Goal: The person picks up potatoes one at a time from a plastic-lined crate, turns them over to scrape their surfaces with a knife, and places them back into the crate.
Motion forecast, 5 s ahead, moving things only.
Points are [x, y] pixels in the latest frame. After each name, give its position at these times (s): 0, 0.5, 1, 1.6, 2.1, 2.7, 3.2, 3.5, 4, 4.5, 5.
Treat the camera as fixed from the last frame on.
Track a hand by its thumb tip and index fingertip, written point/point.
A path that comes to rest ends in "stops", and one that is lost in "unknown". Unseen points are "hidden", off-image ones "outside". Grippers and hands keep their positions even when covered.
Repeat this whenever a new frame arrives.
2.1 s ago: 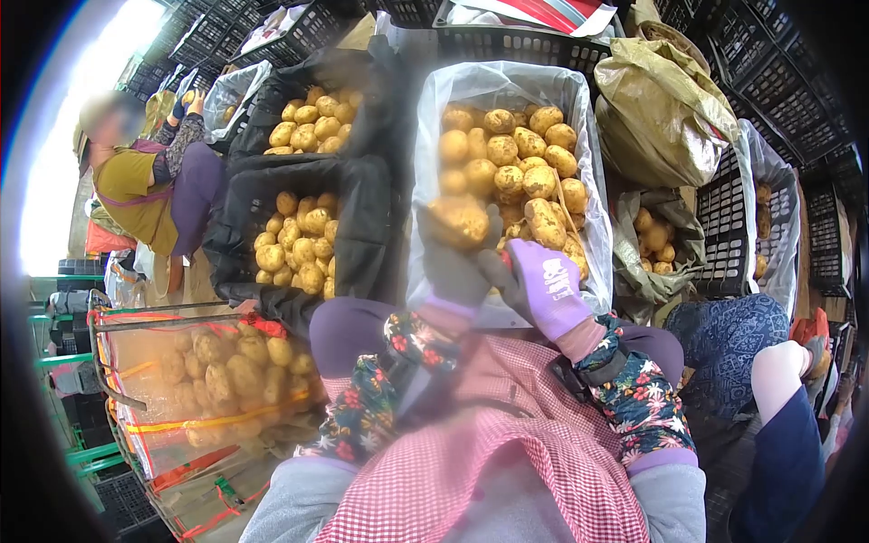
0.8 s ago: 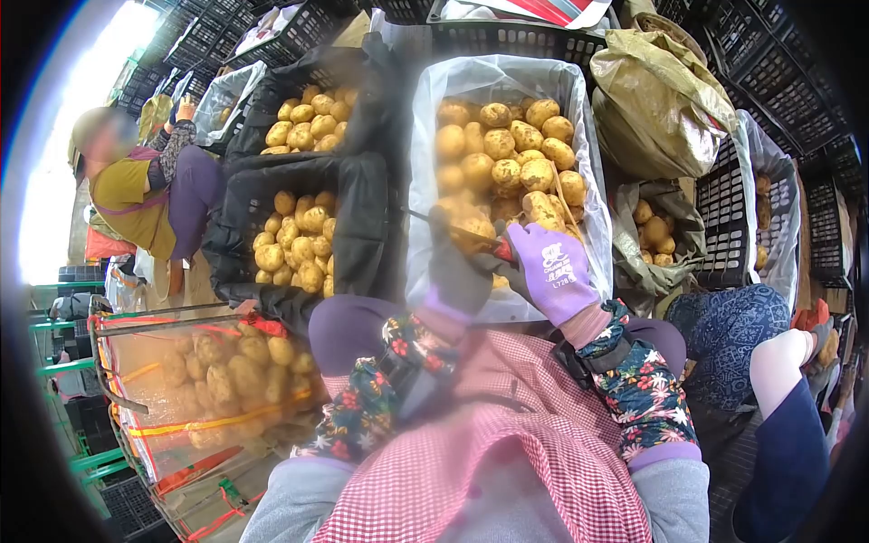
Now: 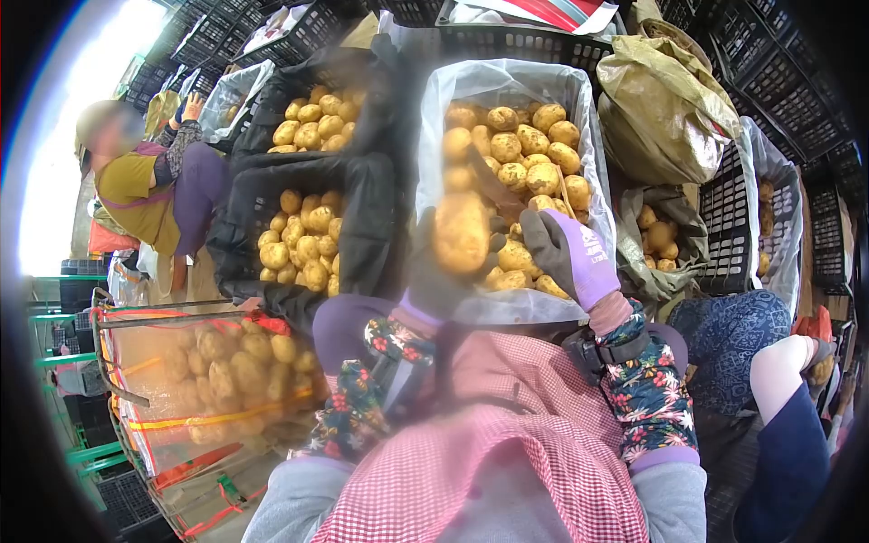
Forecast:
red-handled knife: [502, 198] [517, 190] [544, 199] [528, 186] [542, 195] [463, 194] [465, 213] [449, 255] [485, 190] [538, 191] [548, 186]
oval yellow potato: [460, 232] [476, 249] [504, 240] [492, 237] [487, 240] [437, 243] [460, 243] [458, 240] [460, 242] [487, 247] [302, 239]
left hand: [441, 236]/[473, 205] [481, 268]/[474, 217] [501, 252]/[503, 221] [508, 262]/[482, 207] [483, 243]/[486, 219] [454, 268]/[443, 204] [472, 284]/[460, 215] [468, 291]/[463, 227] [476, 274]/[462, 215] [509, 274]/[468, 210] [288, 243]/[303, 238]
right hand: [528, 221]/[542, 237] [520, 221]/[531, 230] [527, 211]/[518, 226] [508, 231]/[515, 196] [522, 218]/[513, 226] [493, 224]/[509, 221] [493, 237]/[514, 236] [491, 258]/[508, 252] [516, 224]/[526, 224] [522, 203]/[519, 213] [553, 194]/[540, 196]

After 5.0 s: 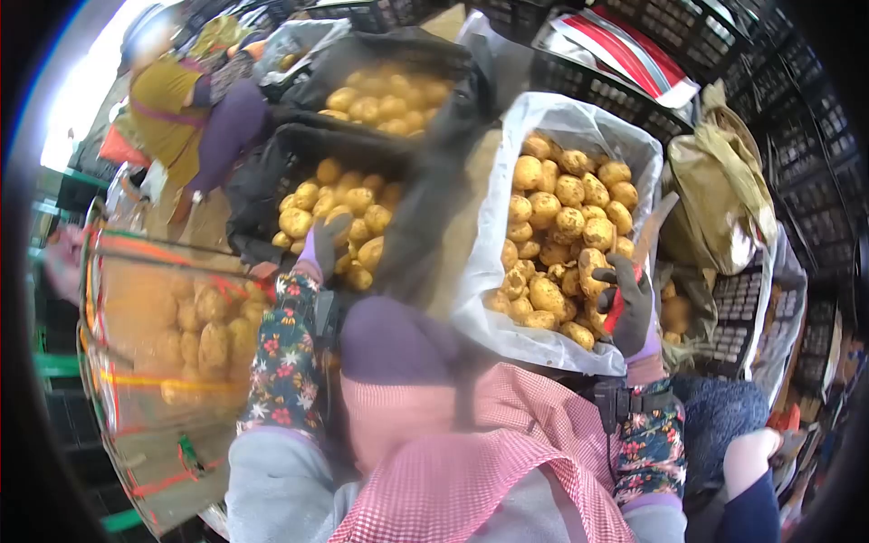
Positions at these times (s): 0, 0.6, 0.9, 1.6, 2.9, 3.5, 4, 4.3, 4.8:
red-handled knife: [638, 261] [709, 256] [721, 278] [648, 267] [659, 162] stops
long yellow potato: [592, 271] [592, 271] [603, 289] [553, 256] [576, 271] [569, 265] [570, 266] [581, 273] [581, 267]
left hand: [324, 217]/[339, 215] [549, 247]/[561, 227] [607, 292]/[613, 277] [555, 234]/[568, 236] [577, 305]/[590, 242] [571, 289]/[590, 236] [569, 287]/[583, 243] [568, 289]/[596, 243] [574, 283]/[596, 231]
right hand: [626, 262]/[608, 257] [700, 248]/[675, 236] [709, 268]/[692, 259] [633, 270]/[634, 255] [630, 254]/[625, 239] [612, 255]/[609, 242] [612, 256]/[602, 246] stops

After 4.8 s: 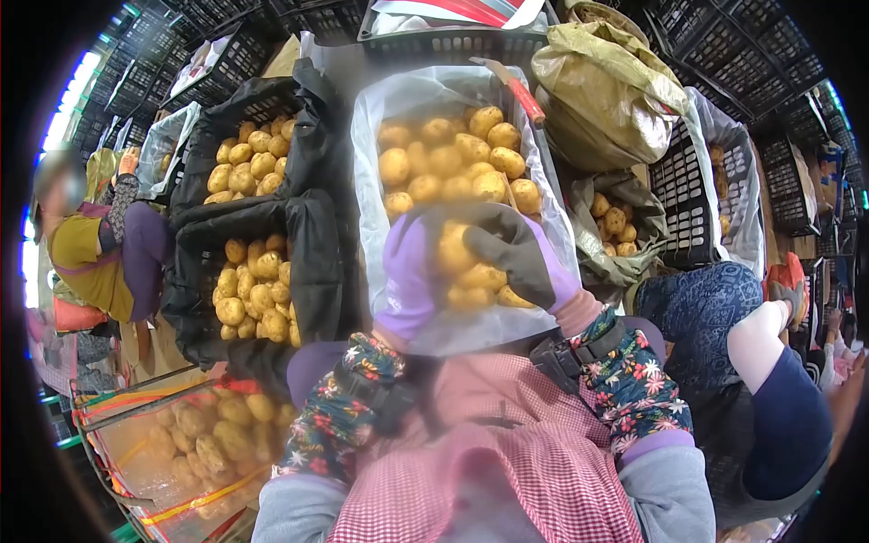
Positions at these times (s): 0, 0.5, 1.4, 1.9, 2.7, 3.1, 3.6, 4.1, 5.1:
long yellow potato: [458, 246] [456, 242] [458, 262] [440, 249] [440, 246] [467, 263] [448, 243] [456, 260] [456, 258]
left hand: [461, 263]/[448, 204] [476, 276]/[444, 211] [443, 256]/[466, 227] [416, 239]/[426, 222] [424, 231]/[445, 220] [449, 253]/[455, 249] [441, 246]/[434, 233] [436, 241]/[446, 245] [444, 253]/[442, 231]
right hand: [478, 223]/[461, 213] [474, 214]/[460, 203] [475, 216]/[468, 212] [444, 266]/[452, 230] [455, 239]/[453, 199] [460, 236]/[457, 230] [452, 256]/[449, 222] [451, 269]/[451, 228] [465, 220]/[471, 248]

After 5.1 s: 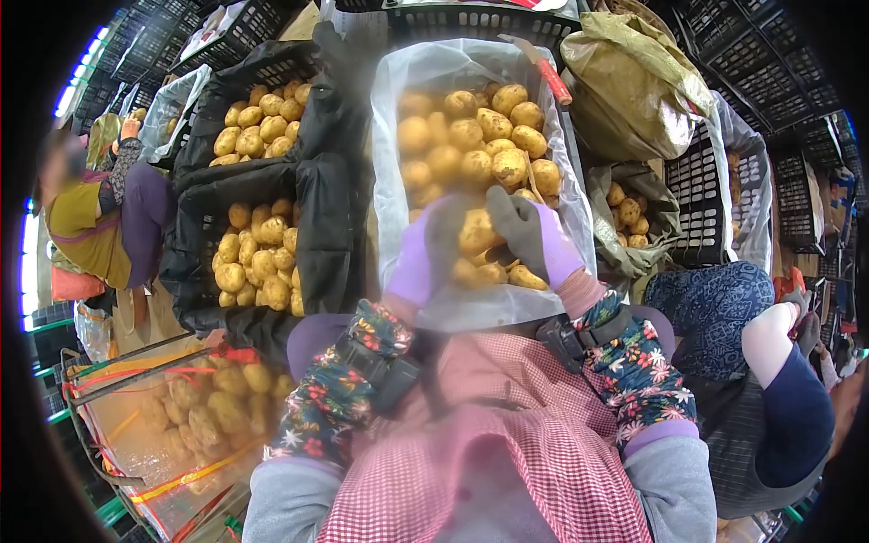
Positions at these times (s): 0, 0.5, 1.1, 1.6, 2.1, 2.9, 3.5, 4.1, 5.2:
long yellow potato: [478, 231] [478, 228] [480, 219] [479, 209] [458, 213] hidden hidden hidden hidden
round yellow potato: hidden hidden hidden hidden hidden hidden [498, 207] [467, 212] [492, 230]
left hand: [466, 225]/[464, 203] [485, 254]/[478, 195] [453, 225]/[473, 212] [461, 223]/[475, 207] [439, 228]/[441, 200] [455, 195]/[453, 185] [483, 212]/[495, 180] [455, 217]/[453, 192] [469, 240]/[485, 215]
right hand: [492, 192]/[493, 222] [499, 196]/[504, 201] [507, 190]/[503, 199] [475, 218]/[488, 184] [478, 221]/[465, 187] [586, 144]/[566, 130] [533, 191]/[530, 162] [458, 244]/[473, 192] [492, 251]/[486, 195]

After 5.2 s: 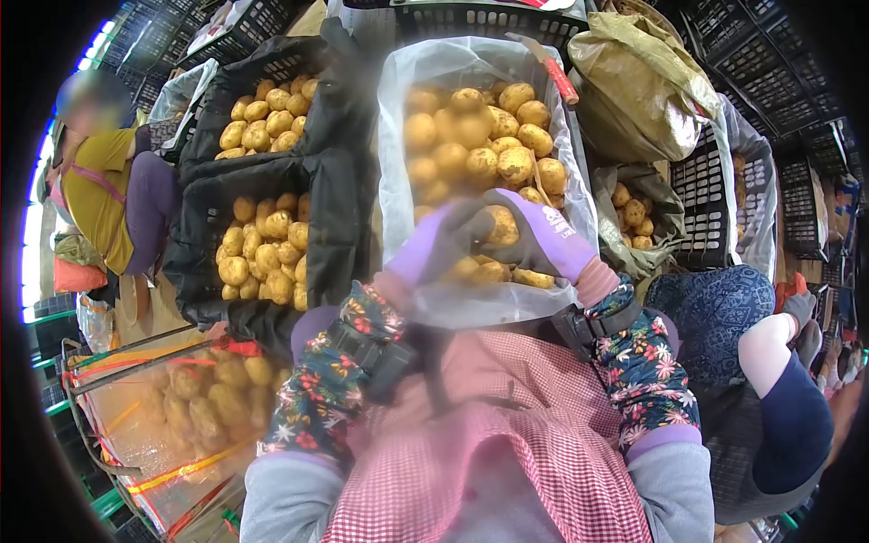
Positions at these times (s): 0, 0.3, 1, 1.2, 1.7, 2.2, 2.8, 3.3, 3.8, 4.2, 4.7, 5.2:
round yellow potato: [497, 227] [480, 245] [487, 228] [479, 210] [480, 219] [482, 228] [484, 220] [452, 208] hidden hidden hidden hidden
oblong yellow potato: hidden hidden hidden hidden hidden hidden hidden hidden hidden [529, 160] [466, 201] [486, 188]
left hand: [474, 236]/[490, 212] [476, 219]/[486, 213] [479, 216]/[492, 203] [472, 211]/[497, 206] [492, 224]/[506, 218] [496, 227]/[492, 199] [501, 237]/[489, 189] [490, 224]/[469, 187] [460, 176]/[463, 165] [539, 156]/[535, 160] [428, 167]/[463, 196] [457, 169]/[471, 218]
right hand: [496, 248]/[492, 192] [501, 261]/[489, 205] [503, 243]/[506, 209] [500, 226]/[500, 188] [488, 247]/[499, 204] [499, 191]/[501, 202] [505, 194]/[496, 177] [529, 170]/[524, 155] [633, 139]/[612, 121] [621, 139]/[603, 124] [461, 238]/[472, 174] [481, 196]/[479, 175]

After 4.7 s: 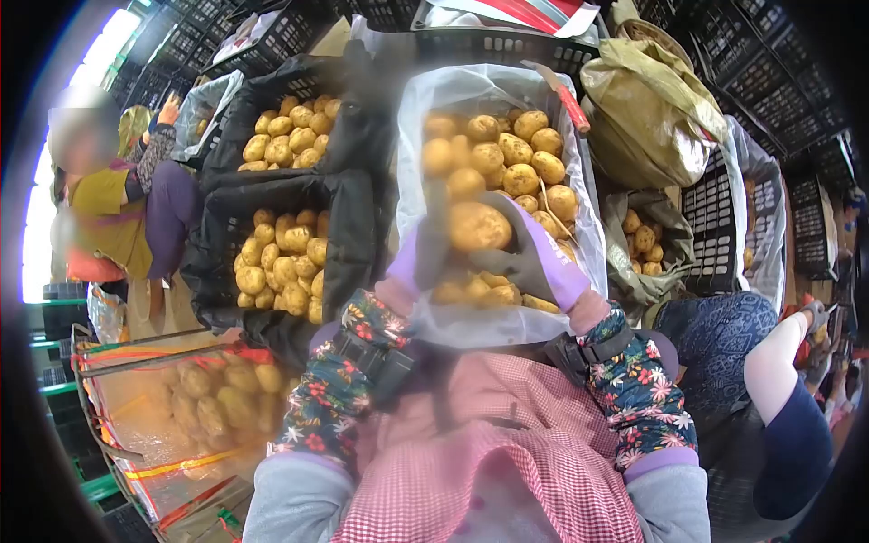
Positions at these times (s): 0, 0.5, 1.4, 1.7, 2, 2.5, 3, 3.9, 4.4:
oblong yellow potato: [478, 227] [497, 215] [510, 243] [496, 221] [494, 219] [502, 233] [494, 225] [486, 220] [366, 152]
left hand: [443, 193]/[475, 221] [470, 196]/[482, 242] [502, 275]/[512, 213] [495, 248]/[487, 187] [495, 240]/[495, 191] [502, 245]/[505, 210] [496, 253]/[488, 204] [501, 241]/[493, 204] [379, 160]/[385, 147]
right hand: [472, 262]/[484, 201] [491, 222]/[491, 202] [520, 220]/[518, 216] [519, 212]/[502, 203] [534, 202]/[519, 191] [524, 216]/[523, 205] [517, 236]/[505, 195] [508, 219]/[499, 207] [603, 182]/[580, 177]

